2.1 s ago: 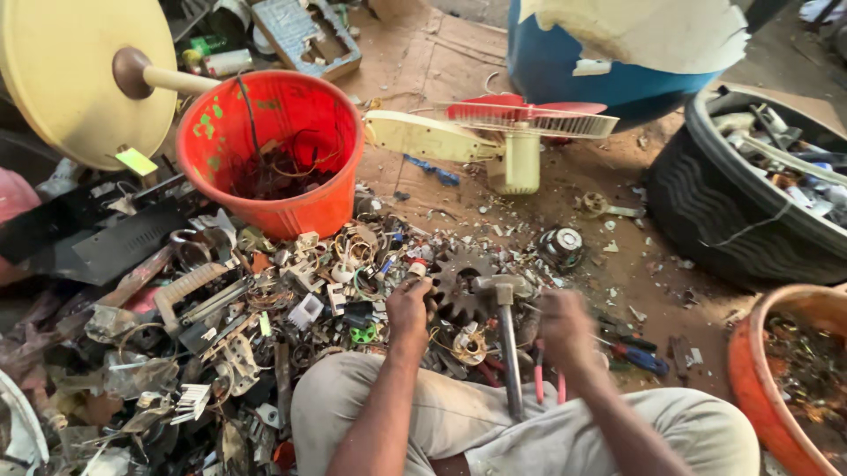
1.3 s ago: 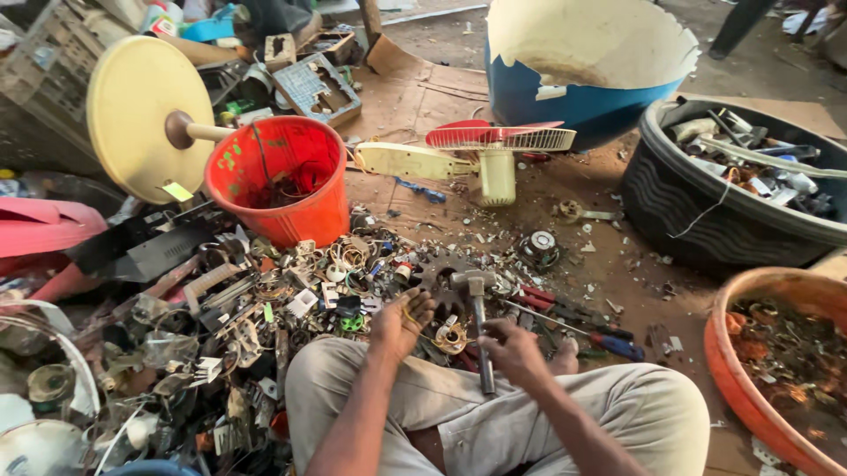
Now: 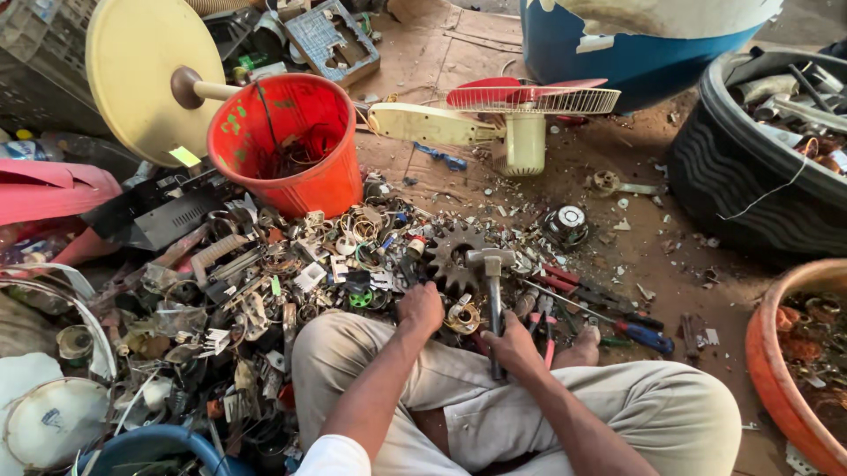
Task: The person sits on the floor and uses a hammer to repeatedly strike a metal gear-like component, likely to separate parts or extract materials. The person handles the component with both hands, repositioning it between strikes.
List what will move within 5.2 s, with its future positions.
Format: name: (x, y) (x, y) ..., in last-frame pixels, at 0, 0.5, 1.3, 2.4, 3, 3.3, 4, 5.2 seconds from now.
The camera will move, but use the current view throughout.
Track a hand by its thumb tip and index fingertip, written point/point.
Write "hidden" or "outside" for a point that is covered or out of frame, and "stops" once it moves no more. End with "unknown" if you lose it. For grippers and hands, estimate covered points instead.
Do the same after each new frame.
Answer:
metal hammer: (495, 304) (493, 303) (497, 304) (496, 302) (496, 297) (500, 290) (494, 289) (490, 280)
small component with yellow wire: (427, 287) (416, 281) (455, 309) (470, 302) (435, 274) stops
left hand: (435, 299)/(430, 297) (416, 274)/(420, 271) (443, 302)/(447, 295) (461, 298)/(462, 302) (438, 269)/(432, 274) stops
right hand: (483, 335)/(498, 321) (485, 332)/(493, 318) (488, 320)/(485, 311) (513, 297)/(502, 297) (494, 307)/(491, 313) (496, 315)/(505, 311) (487, 311)/(502, 288) (486, 304)/(500, 285)

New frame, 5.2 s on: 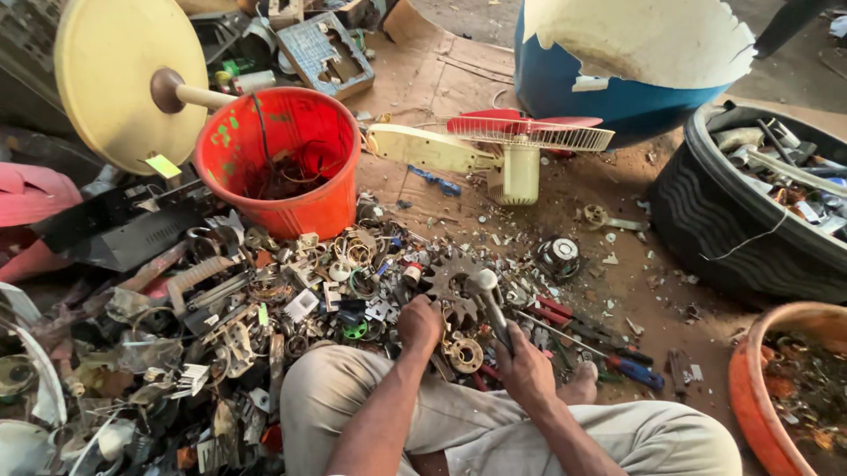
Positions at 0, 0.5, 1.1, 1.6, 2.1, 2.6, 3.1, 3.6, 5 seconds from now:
metal hammer: (496, 317) (504, 340) (514, 346) stops
red and black handled pliers: (540, 340) (540, 340) (540, 340) (540, 340) (540, 340) (529, 359) (540, 385) (510, 430) (496, 429)
small component with yellow wire: (434, 301) (437, 301) (481, 350) (486, 387) (496, 386) (444, 373) (446, 386) (446, 381) (452, 374)
left hand: (435, 307)/(428, 305) (442, 299)/(434, 300) (484, 344)/(480, 345) (496, 387)/(499, 382) (501, 385)/(506, 385) (450, 362)/(455, 366) (444, 360)/(449, 366) (447, 357)/(448, 368) (458, 362)/(460, 376)
right hand: (494, 344)/(506, 323) (500, 342)/(499, 345) (494, 355)/(489, 346) (500, 388)/(500, 386) (505, 387)/(498, 385) (534, 364)/(545, 369) (563, 381)/(567, 389) outside/(499, 427) (510, 475)/(502, 455)

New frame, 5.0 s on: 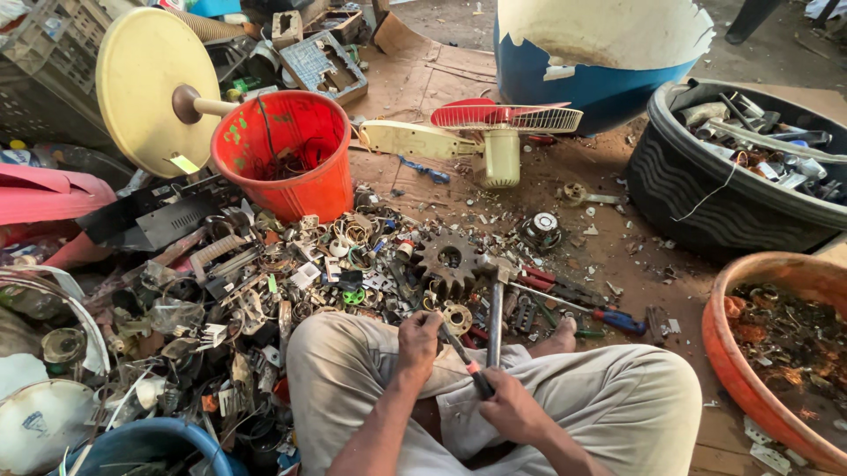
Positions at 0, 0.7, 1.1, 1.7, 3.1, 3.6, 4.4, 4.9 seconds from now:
metal hammer: (496, 312) (496, 312) (496, 312) (496, 312) (493, 300) (482, 270) (464, 292) (456, 288)
red and black handled pliers: (472, 366) (492, 340) (522, 288) stops
small component with yellow wire: (434, 324) (428, 297) (407, 270) (433, 282) (429, 277) (425, 279) stops
left hand: (439, 313)/(441, 326) (431, 292)/(428, 298) (404, 267)/(404, 265) (429, 282)/(429, 279) (435, 282)/(427, 280) (431, 284)/(424, 281) stops
right hand: (485, 403)/(478, 388) (501, 367)/(493, 360) (507, 293)/(515, 278) (444, 279)/(442, 282) (488, 301)/(492, 305) (469, 279)/(471, 282) (457, 298)/(471, 300) (453, 295)/(468, 299)

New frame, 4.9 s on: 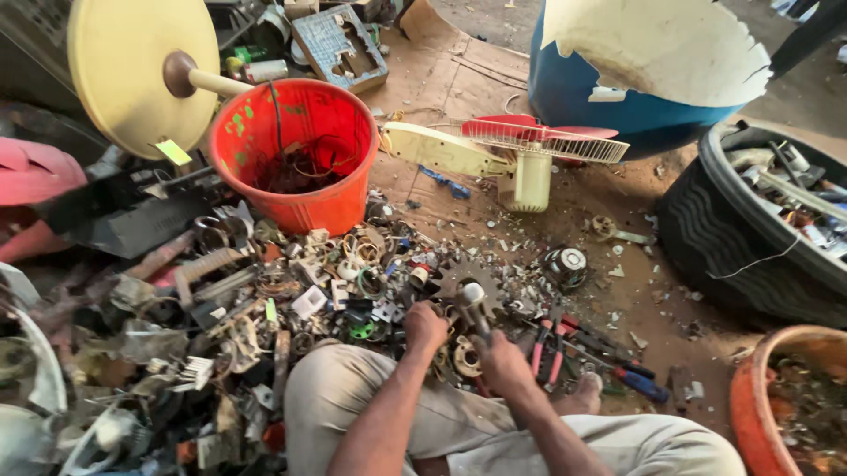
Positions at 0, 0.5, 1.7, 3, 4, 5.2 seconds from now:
metal hammer: (483, 331) (513, 353) (534, 353) stops
small component with yellow wire: (439, 309) (454, 313) (499, 357) (491, 349) (471, 331) (495, 352)
left hand: (446, 319)/(438, 313) (453, 320)/(453, 309) (501, 359)/(502, 355) (492, 348)/(494, 351) (477, 326)/(472, 326) (499, 367)/(506, 359)
right hand: (481, 340)/(495, 344) (496, 346)/(510, 354) (518, 355)/(509, 350) (501, 351)/(498, 351) (514, 352)/(503, 337) (505, 367)/(494, 337)

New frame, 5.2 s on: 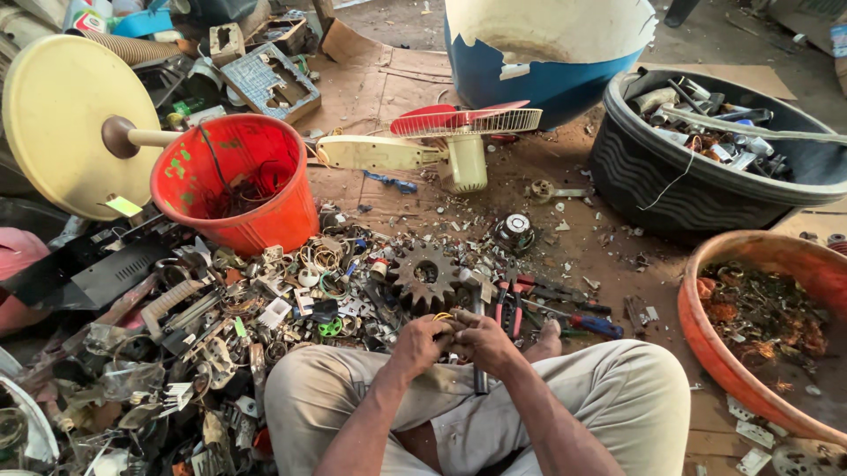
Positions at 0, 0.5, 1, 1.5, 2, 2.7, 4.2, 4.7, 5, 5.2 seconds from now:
metal hammer: (478, 315) (478, 315) (478, 315) (478, 315) (478, 315) (478, 315) (478, 315) (477, 314) (469, 298) (458, 283)
small component with yellow wire: (447, 325) (441, 319) (441, 319) (442, 320) (441, 324) (420, 306) (442, 312) (409, 298) stops
left hand: (450, 337)/(455, 328) (444, 328)/(444, 321) (445, 326)/(448, 322) (446, 325)/(449, 325) (447, 323)/(449, 324) (430, 306)/(436, 310) (434, 312)/(434, 305) (405, 299)/(404, 306) stops
right hand: (460, 337)/(447, 313) (458, 324)/(450, 321) (452, 326)/(450, 326) (455, 322)/(450, 327) (457, 323)/(453, 324) (606, 280)/(589, 281) (464, 308)/(457, 303) (475, 317)/(477, 323) (467, 316)/(478, 305) (459, 308)/(474, 290)

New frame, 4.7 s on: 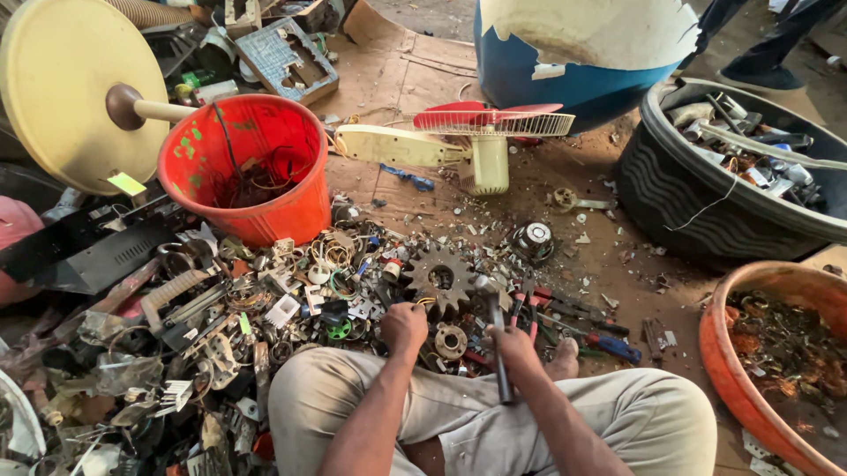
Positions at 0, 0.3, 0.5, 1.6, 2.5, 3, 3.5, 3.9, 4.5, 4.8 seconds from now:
metal hammer: (498, 331) (495, 315) (486, 300) (484, 300) (464, 308) (475, 336) (490, 341) (499, 342) stops
small component with yellow wire: (422, 304) (421, 303) (421, 304) (417, 302) (419, 298) (422, 296) (452, 310) (455, 318) (433, 300) (433, 302)
left hand: (419, 305)/(416, 312) (418, 302)/(413, 309) (417, 303)/(413, 311) (414, 302)/(412, 312) (415, 301)/(412, 308) (420, 297)/(415, 303) (447, 311)/(445, 310) (454, 318)/(454, 313) (429, 306)/(427, 308) (428, 312)/(429, 314)
right hand: (489, 329)/(490, 335) (485, 330)/(496, 319) (479, 323)/(496, 305) (481, 325)/(492, 311) (473, 325)/(481, 312) (474, 331)/(474, 344) (485, 326)/(490, 317) (473, 327)/(473, 338) (490, 322)/(498, 320) (482, 337)/(487, 345)

